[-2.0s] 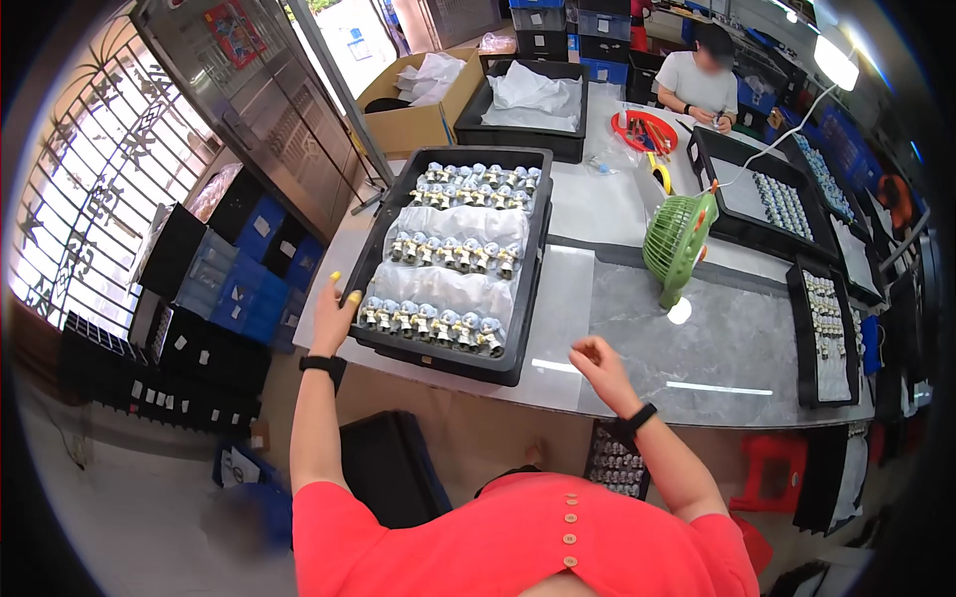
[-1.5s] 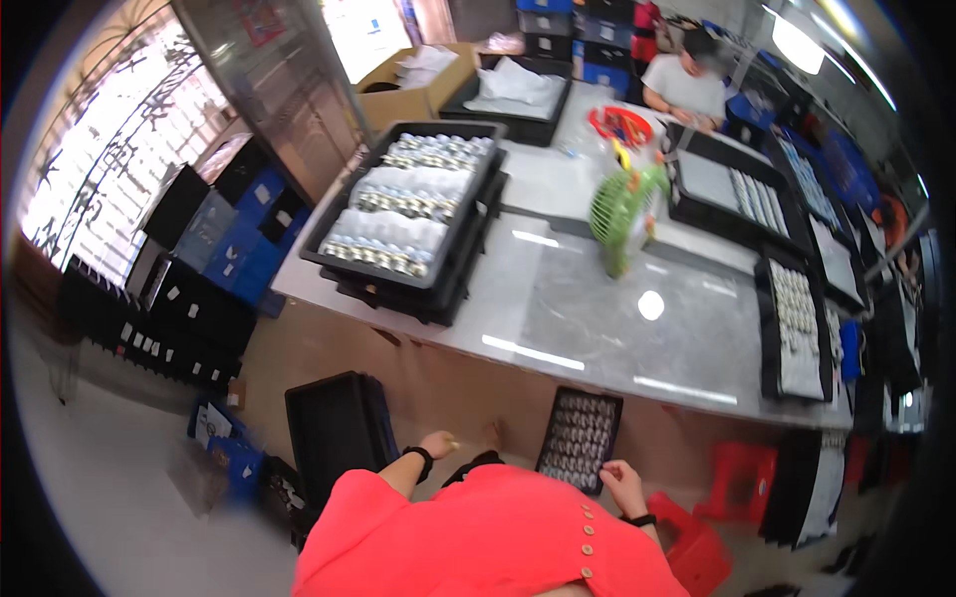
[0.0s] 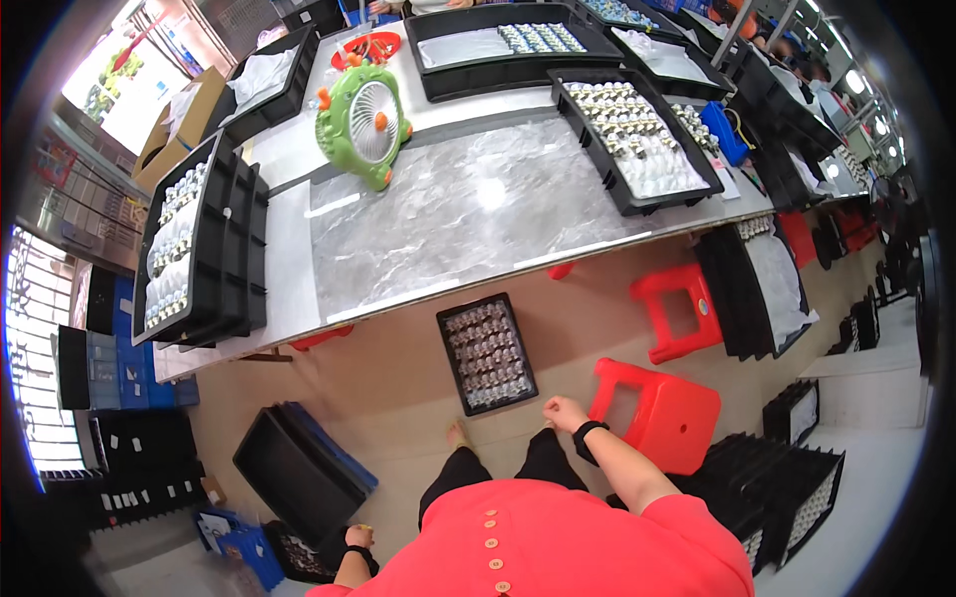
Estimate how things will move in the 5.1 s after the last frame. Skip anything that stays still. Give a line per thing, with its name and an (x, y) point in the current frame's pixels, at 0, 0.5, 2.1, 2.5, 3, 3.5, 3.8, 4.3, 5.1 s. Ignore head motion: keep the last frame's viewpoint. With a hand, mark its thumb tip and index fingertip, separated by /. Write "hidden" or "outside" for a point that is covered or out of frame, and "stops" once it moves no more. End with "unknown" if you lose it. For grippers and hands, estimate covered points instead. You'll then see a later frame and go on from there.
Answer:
black plastic tray with white liner: (783, 101) (783, 101) (779, 81) (634, 87) (481, 214) (495, 206) (505, 194) (505, 194) (522, 179)
crumpled white paper sheet: (792, 85) (792, 85) (794, 78) (690, 62) (510, 176) (522, 172) (522, 208) (584, 171) (669, 66)
left hand: (372, 526)/(370, 527) (502, 430)/(497, 417) (575, 239)/(567, 233) (590, 132)/(571, 137) (473, 311)/(459, 301) (471, 291)/(443, 300) (501, 261)/(476, 245) (571, 204)/(556, 193) (622, 260)/(607, 253)
right hand: (544, 413)/(548, 410) (680, 388)/(680, 390) (811, 120)/(815, 117) (727, 126)/(719, 104) (581, 205)/(561, 187) (544, 220)/(538, 215) (551, 234)/(528, 224) (598, 216)/(567, 199) (671, 91)/(671, 78)

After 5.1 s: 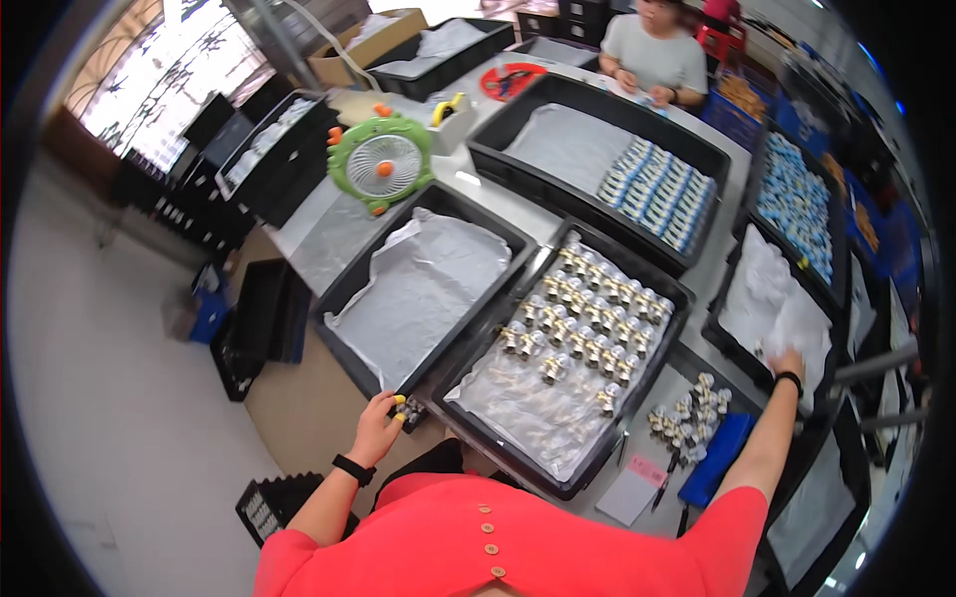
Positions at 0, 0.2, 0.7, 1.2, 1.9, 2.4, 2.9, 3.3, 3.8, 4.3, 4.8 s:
left hand: (402, 415)/(400, 399) (395, 405)/(394, 390) (396, 350)/(399, 324) (393, 370)/(410, 349) (398, 350)/(414, 334) (422, 318)/(437, 279) (437, 333)/(450, 290) (435, 345)/(449, 304) (445, 350)/(452, 313) (448, 355)/(455, 321) (425, 362)/(431, 335)
right hand: (768, 359)/(788, 346) (793, 328)/(802, 333) (635, 274)/(633, 269) (460, 270)/(460, 248) (461, 307)/(480, 268) (476, 277)/(495, 261) (524, 332)/(532, 317) (602, 337)/(611, 320) (697, 385)/(701, 378) (655, 382)/(658, 373) (353, 527)/(315, 515)

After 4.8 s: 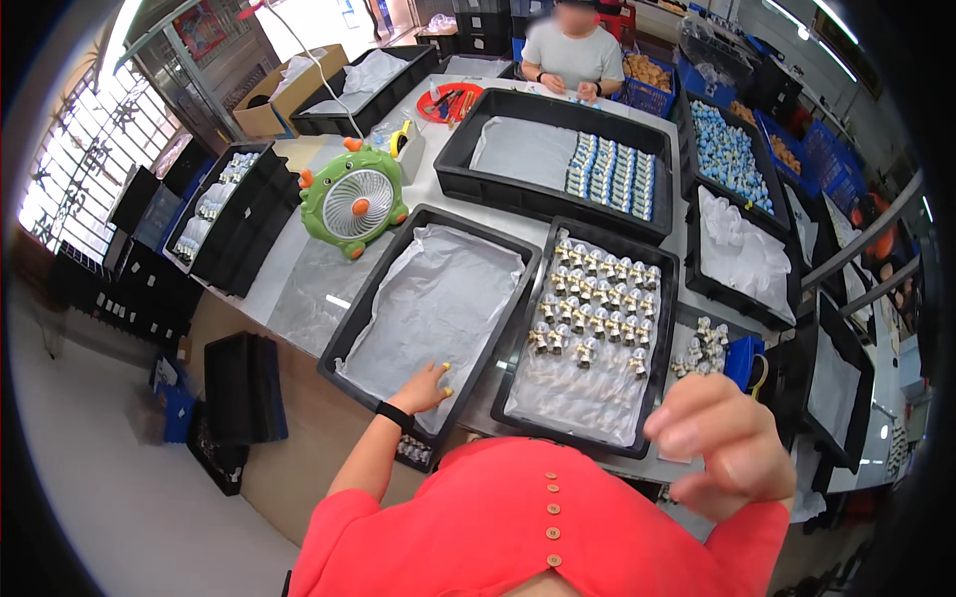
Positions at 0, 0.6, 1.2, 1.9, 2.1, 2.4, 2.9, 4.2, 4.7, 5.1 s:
crumpled white paper sheet: (747, 257) (747, 257) (747, 257) (747, 257) (747, 257) (747, 257) (747, 257) (747, 257) (529, 237) (520, 224)
left hand: (449, 393)/(444, 365) (444, 405)/(439, 381) (461, 413)/(451, 393) (476, 409)/(463, 386) (476, 411)/(464, 391) (477, 408)/(463, 387) (473, 410)/(456, 384) (482, 272)/(442, 249) (472, 247)/(427, 261) (443, 278)/(436, 261)
right hand: (663, 488)/(677, 477) outside (755, 453)/(767, 404) (636, 413)/(634, 401) (626, 450)/(622, 433) (625, 453)/(627, 433) (617, 455)/(621, 435) (614, 456)/(620, 438) (613, 459)/(619, 440) (572, 390)/(586, 334)

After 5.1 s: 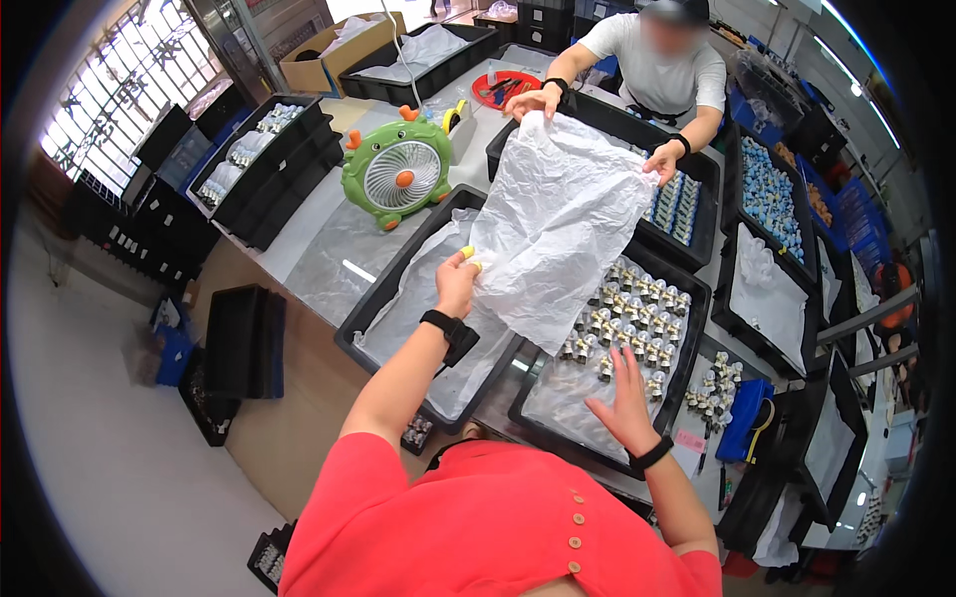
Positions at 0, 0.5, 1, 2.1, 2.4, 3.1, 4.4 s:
crumpled white paper sheet: (559, 224) (570, 320) (622, 322) (440, 372) (423, 365) (403, 386) (459, 379)
left hand: (479, 266)/(473, 247) (457, 381)/(465, 363) (554, 306)/(548, 213) (391, 446)/(385, 425) (408, 341)/(398, 320) (442, 354)/(453, 346) (435, 375)/(430, 342)
right hand: (591, 402)/(617, 349) (545, 353)/(560, 325) (581, 354)/(577, 330) (433, 274)/(435, 274) (425, 303)/(412, 287) (471, 420)/(486, 375) (549, 303)/(549, 303)

